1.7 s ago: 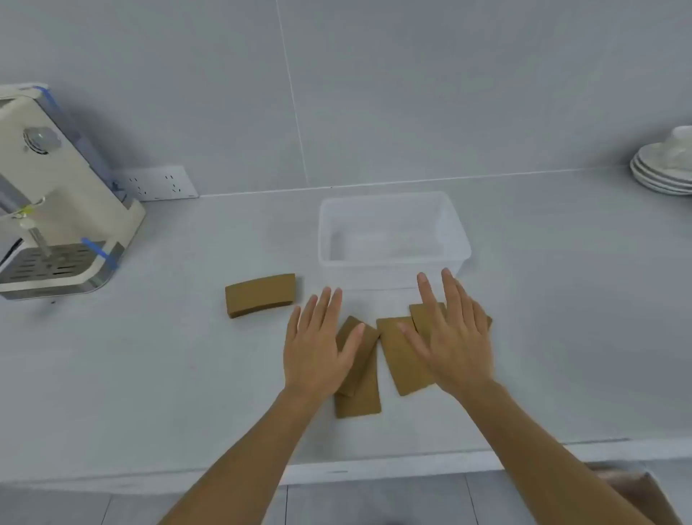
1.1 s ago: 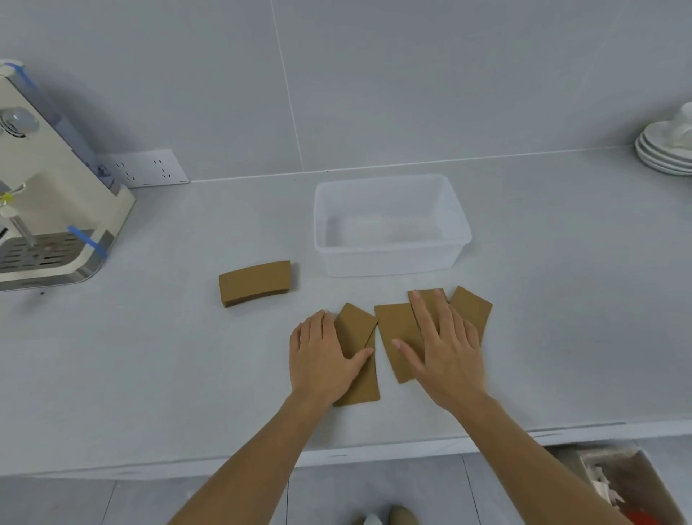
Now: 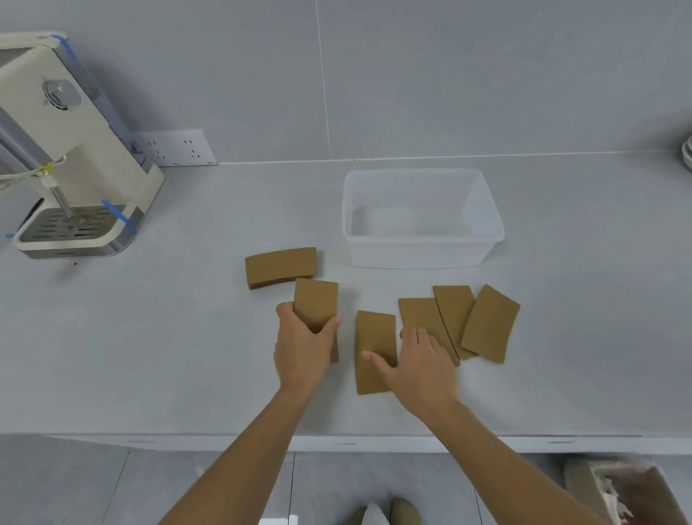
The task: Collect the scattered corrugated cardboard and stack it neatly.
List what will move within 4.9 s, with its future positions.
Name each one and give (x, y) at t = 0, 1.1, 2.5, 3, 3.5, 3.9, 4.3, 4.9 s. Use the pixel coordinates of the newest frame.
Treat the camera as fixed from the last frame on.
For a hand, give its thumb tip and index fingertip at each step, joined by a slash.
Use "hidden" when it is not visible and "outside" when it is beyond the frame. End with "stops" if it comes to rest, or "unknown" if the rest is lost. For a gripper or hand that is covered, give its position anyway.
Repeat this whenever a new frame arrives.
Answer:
brown corrugated cardboard sleeve: (317, 314) (297, 333) (334, 336) (338, 338) (334, 337) (338, 335) (331, 332) (332, 327)
brown corrugated cardboard sleeve: (375, 352) (370, 335) (341, 331) hidden hidden hidden hidden hidden
brown corrugated cardboard sleeve: (426, 326) (426, 326) (426, 326) (416, 326) (412, 329) (403, 305) (356, 307) hidden
left hand: (339, 309)/(302, 304) (307, 313)/(310, 307) (343, 308)/(365, 306) (336, 296)/(360, 304) (332, 296)/(353, 305) (334, 293)/(357, 305) (328, 288)/(367, 294) (346, 307)/(361, 303)
right hand: (364, 347)/(399, 331) (367, 352)/(392, 326) (353, 330)/(360, 304) (396, 348)/(414, 342) (404, 346)/(424, 331) (393, 323)/(414, 303) (348, 326)/(363, 306) (327, 349)/(338, 325)

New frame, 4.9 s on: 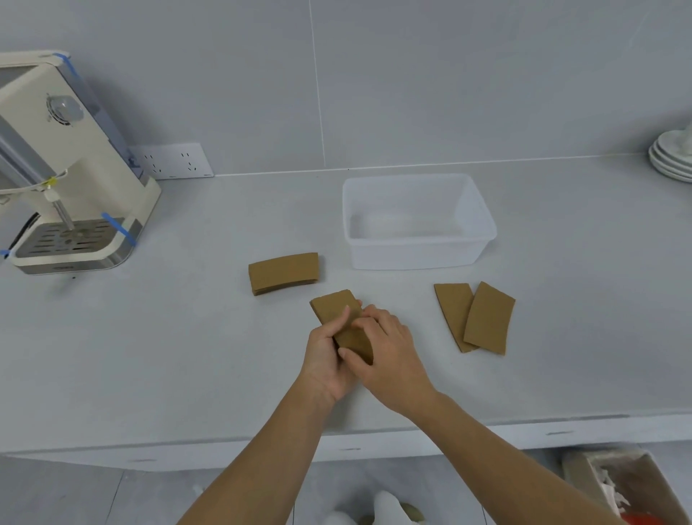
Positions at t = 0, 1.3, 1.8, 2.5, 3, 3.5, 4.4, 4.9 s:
brown corrugated cardboard sleeve: (343, 325) (414, 333) (421, 331) (423, 309) (410, 317) (397, 322) (389, 319) (389, 308)
brown corrugated cardboard sleeve: (489, 317) (495, 308) (488, 301) (433, 304) hidden hidden hidden hidden
brown corrugated cardboard sleeve: (455, 314) (455, 314) (455, 314) (455, 314) (455, 314) (459, 313) (411, 300) hidden
left hand: (354, 306)/(367, 302) (426, 299)/(425, 302) (427, 293)/(434, 300) (429, 282)/(447, 292) (424, 300)/(432, 296) (408, 297)/(406, 295) (393, 283)/(416, 291) (401, 289)/(410, 295)
right hand: (339, 346)/(347, 324) (463, 324)/(515, 314) (472, 322)/(499, 308) (429, 335)/(438, 310) (440, 315)/(446, 309) (450, 330)/(486, 312) (416, 320)/(429, 300) (397, 332)/(405, 310)

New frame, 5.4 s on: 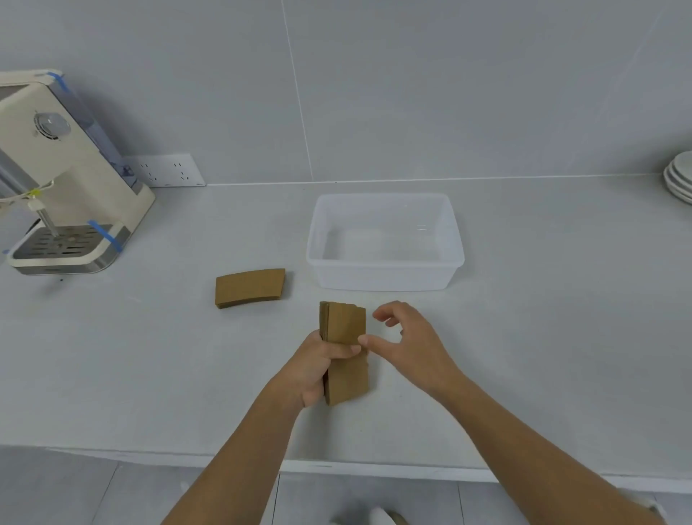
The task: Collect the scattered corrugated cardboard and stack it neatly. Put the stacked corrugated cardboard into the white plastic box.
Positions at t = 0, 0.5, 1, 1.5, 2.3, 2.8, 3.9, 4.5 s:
brown corrugated cardboard sleeve: (345, 353) (350, 358) (314, 318) (240, 268) (239, 272) (246, 277) hidden hidden
left hand: (364, 348)/(367, 333) (370, 369)/(380, 349) (300, 346)/(301, 329) (217, 283)/(217, 273) (219, 273)/(219, 272) (225, 275)/(217, 281) (235, 294)/(220, 271) (217, 276)/(218, 278)
right hand: (358, 335)/(367, 315) (359, 340)/(347, 321) (326, 303)/(327, 287) (257, 256)/(263, 244) (264, 268)/(249, 262) (270, 272)/(271, 273) (247, 292)/(266, 268) (266, 264)/(264, 278)

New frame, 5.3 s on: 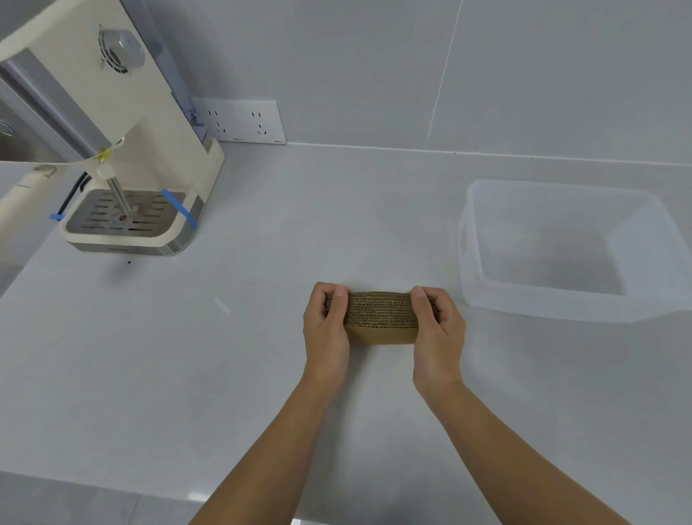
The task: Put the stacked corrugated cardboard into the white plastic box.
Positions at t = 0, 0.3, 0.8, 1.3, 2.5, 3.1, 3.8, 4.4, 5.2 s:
stack of brown cardboard sleeves: (381, 317) (380, 321) (375, 324) (370, 326) (378, 317) (421, 246) (523, 212) (509, 241) (502, 244)
left hand: (341, 285)/(351, 298) (348, 291)/(358, 291) (377, 325)/(361, 300) (355, 352)/(350, 307) (355, 329)/(346, 294) (395, 251)/(382, 215) (534, 198)/(525, 188) (516, 223)/(506, 228) (511, 228)/(504, 225)
right hand: (414, 287)/(406, 296) (412, 295)/(406, 296) (418, 296)/(409, 304) (419, 295)/(409, 306) (413, 336)/(430, 305) (484, 262)/(504, 237) (618, 204)/(631, 194) (586, 233)/(585, 241) (575, 233)/(600, 233)

